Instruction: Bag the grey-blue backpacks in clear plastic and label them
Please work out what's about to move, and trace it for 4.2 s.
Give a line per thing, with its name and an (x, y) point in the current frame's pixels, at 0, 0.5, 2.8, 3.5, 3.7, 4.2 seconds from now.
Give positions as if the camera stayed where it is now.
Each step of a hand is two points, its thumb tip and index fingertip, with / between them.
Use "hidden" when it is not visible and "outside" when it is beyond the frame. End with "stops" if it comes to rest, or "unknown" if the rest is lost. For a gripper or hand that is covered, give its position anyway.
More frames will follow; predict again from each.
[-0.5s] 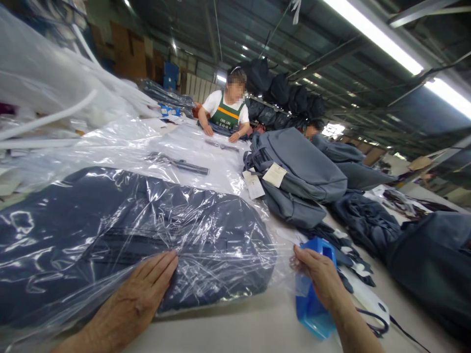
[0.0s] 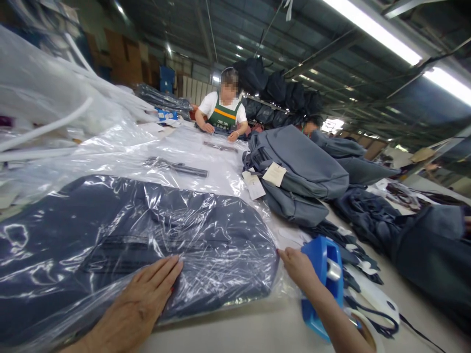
left hand: (162, 289)/(183, 269) (201, 284)/(214, 256) unknown
right hand: (280, 249)/(282, 263) (283, 252)/(286, 259) outside (250, 253)/(253, 260) (245, 248)/(250, 254) (243, 250)/(245, 247)

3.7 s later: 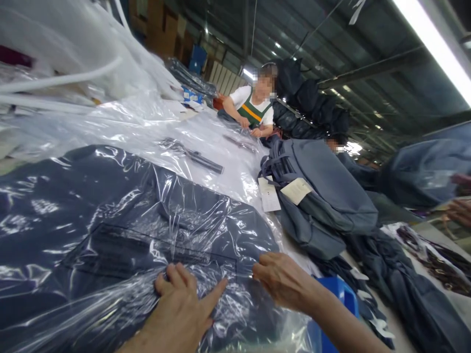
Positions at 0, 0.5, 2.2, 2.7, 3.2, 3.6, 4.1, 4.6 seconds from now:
grey-blue backpack in clear plastic bag: (132, 250) (138, 249) (188, 238) (151, 260) (170, 254) (169, 255) (163, 256) (173, 259)
left hand: (198, 313)/(219, 277) (192, 313)/(219, 278) (156, 334)/(164, 294) outside unknown
right hand: (257, 275)/(260, 283) (252, 274)/(256, 272) (203, 281)/(195, 267) unknown

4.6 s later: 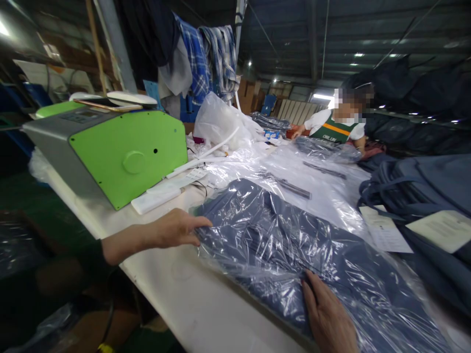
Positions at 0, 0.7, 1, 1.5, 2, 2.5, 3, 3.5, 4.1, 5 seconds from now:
grey-blue backpack in clear plastic bag: (298, 260) (298, 261) (300, 262) (298, 263) (301, 265) (303, 260) (304, 261) (299, 260) (302, 250) (287, 237)
left hand: (197, 244)/(207, 231) (184, 256)/(187, 267) (188, 254)/(190, 264) (201, 234)/(197, 241) (211, 227)/(204, 225) (218, 223)/(206, 225) (214, 225)/(204, 223) (213, 221)/(210, 223) (210, 221)/(212, 223) (214, 224)/(212, 224)
right hand: (306, 290)/(305, 274) (307, 294)/(305, 276) (308, 297)/(301, 281) (307, 293)/(300, 277) (304, 293)/(305, 275) (302, 290)/(303, 273) (302, 291)/(303, 273) (311, 288)/(310, 271) (266, 257)/(262, 244) (224, 222)/(224, 230)

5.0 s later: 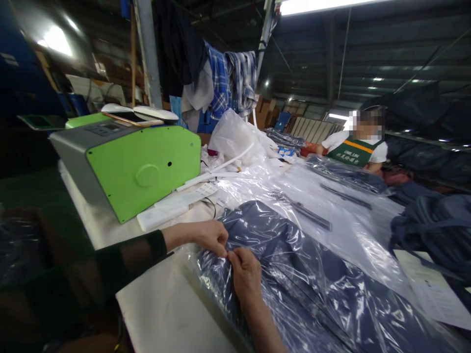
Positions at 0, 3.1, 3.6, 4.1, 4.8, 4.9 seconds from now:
grey-blue backpack in clear plastic bag: (309, 286) hidden hidden (299, 289) (272, 260) (272, 258)

